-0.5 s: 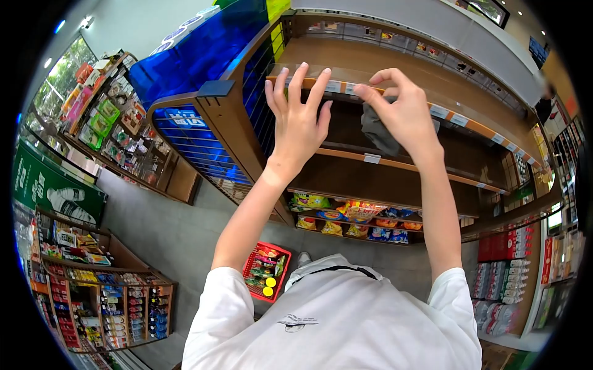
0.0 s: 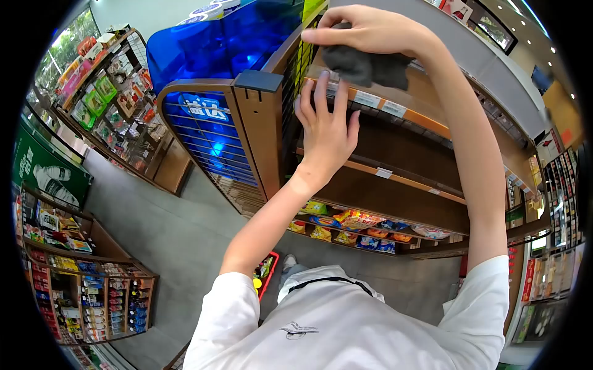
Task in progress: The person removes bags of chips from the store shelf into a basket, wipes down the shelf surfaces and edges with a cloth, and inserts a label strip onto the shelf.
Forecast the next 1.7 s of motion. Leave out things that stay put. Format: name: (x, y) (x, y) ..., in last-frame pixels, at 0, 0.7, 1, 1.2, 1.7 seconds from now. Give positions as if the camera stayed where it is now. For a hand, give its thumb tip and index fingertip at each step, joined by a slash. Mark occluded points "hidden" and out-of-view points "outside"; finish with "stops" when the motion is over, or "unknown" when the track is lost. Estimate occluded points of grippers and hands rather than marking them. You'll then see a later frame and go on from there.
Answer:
dark gray cloth: (363, 67) (342, 77) (345, 75) (336, 74) (347, 76)
left hand: (353, 115)/(344, 83) (342, 114)/(331, 91) (350, 114)/(341, 78) (354, 116)/(346, 79) (350, 117)/(343, 88)
right hand: (307, 40)/(328, 37) (319, 63)/(328, 47) (318, 69)/(325, 61) (319, 71)/(318, 62) (329, 73)/(329, 65)

